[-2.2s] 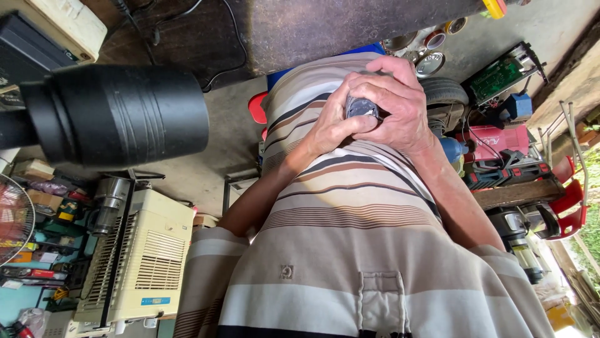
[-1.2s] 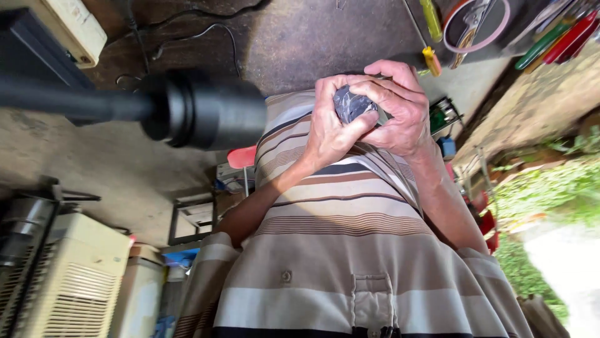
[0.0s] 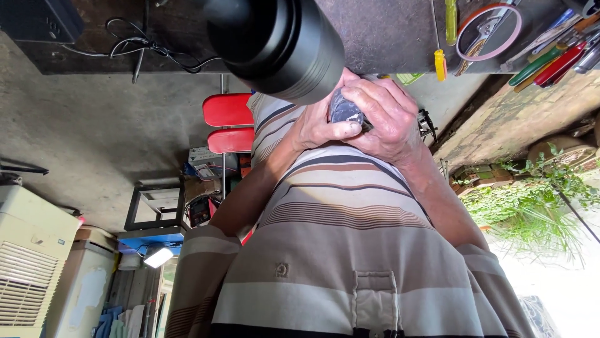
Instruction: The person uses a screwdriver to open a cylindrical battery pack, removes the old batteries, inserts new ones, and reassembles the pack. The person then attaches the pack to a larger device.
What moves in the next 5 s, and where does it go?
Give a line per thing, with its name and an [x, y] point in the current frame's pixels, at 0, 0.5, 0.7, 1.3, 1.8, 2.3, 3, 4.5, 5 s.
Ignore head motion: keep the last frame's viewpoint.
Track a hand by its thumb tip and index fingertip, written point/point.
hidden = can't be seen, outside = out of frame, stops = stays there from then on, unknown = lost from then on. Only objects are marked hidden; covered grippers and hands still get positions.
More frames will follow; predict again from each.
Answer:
dark cylindrical battery pack: [346, 108] [348, 108] [350, 105] [355, 103] [353, 102] [341, 99] [336, 85] [319, 70] [319, 75]
left hand: [358, 132]/[364, 95] [362, 133]/[368, 87] [363, 133]/[369, 86] [358, 137]/[367, 84] [350, 139]/[364, 79] [343, 141]/[354, 61] [262, 56]/[300, 5] [277, 35]/[297, 12] [278, 37]/[303, 19]
right hand: [334, 115]/[342, 89] [348, 131]/[349, 86] [350, 131]/[352, 82] [342, 131]/[358, 80] [334, 121]/[357, 77] [331, 110]/[348, 70] [321, 116]/[375, 66] [306, 104]/[361, 58] [308, 104]/[360, 65]

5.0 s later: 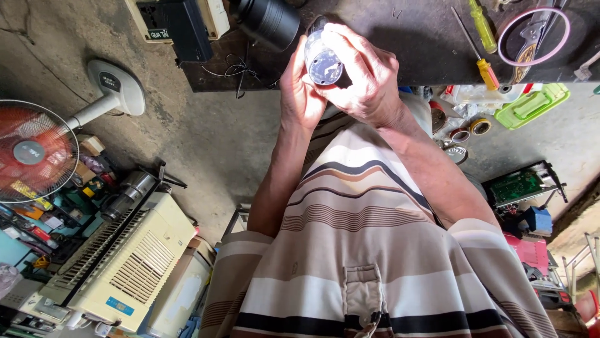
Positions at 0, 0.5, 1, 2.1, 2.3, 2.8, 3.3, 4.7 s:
dark cylindrical battery pack: [323, 57] [327, 57] [325, 57] [330, 54] [331, 61] [344, 94] [342, 107] [334, 65]
left hand: [302, 40]/[321, 29] [305, 39]/[323, 26] [306, 40]/[321, 33] [306, 39]/[321, 30] [311, 56]/[307, 40] [341, 113]/[305, 79] [342, 125]/[318, 101] [315, 63]/[309, 50]
right hand: [306, 69]/[332, 35] [304, 75]/[335, 36] [304, 74]/[332, 35] [307, 72]/[341, 33] [325, 87]/[359, 40] [346, 119]/[373, 75] [353, 129]/[370, 88] [367, 52]/[362, 20]

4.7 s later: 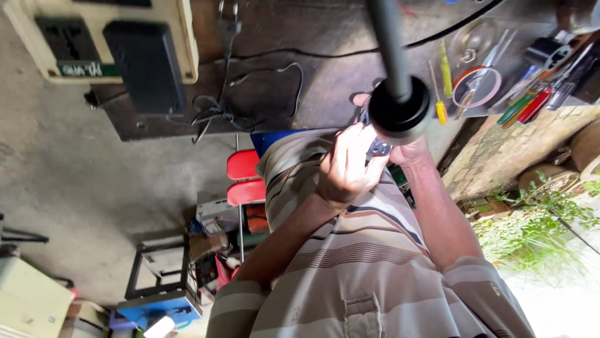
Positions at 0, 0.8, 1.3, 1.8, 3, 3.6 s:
dark cylindrical battery pack: [375, 134] [377, 128] [394, 90] [393, 110] [423, 124] [418, 108]
left hand: [386, 146]/[372, 130] [387, 131]/[375, 108] [399, 113]/[391, 88] [393, 125]/[382, 101] [415, 134]/[410, 114] [406, 120]/[406, 100]
right hand: [391, 116]/[378, 82] [412, 96]/[391, 73] [433, 73]/[405, 57] [424, 84]/[393, 75] [461, 108]/[437, 90] [456, 98]/[439, 71]

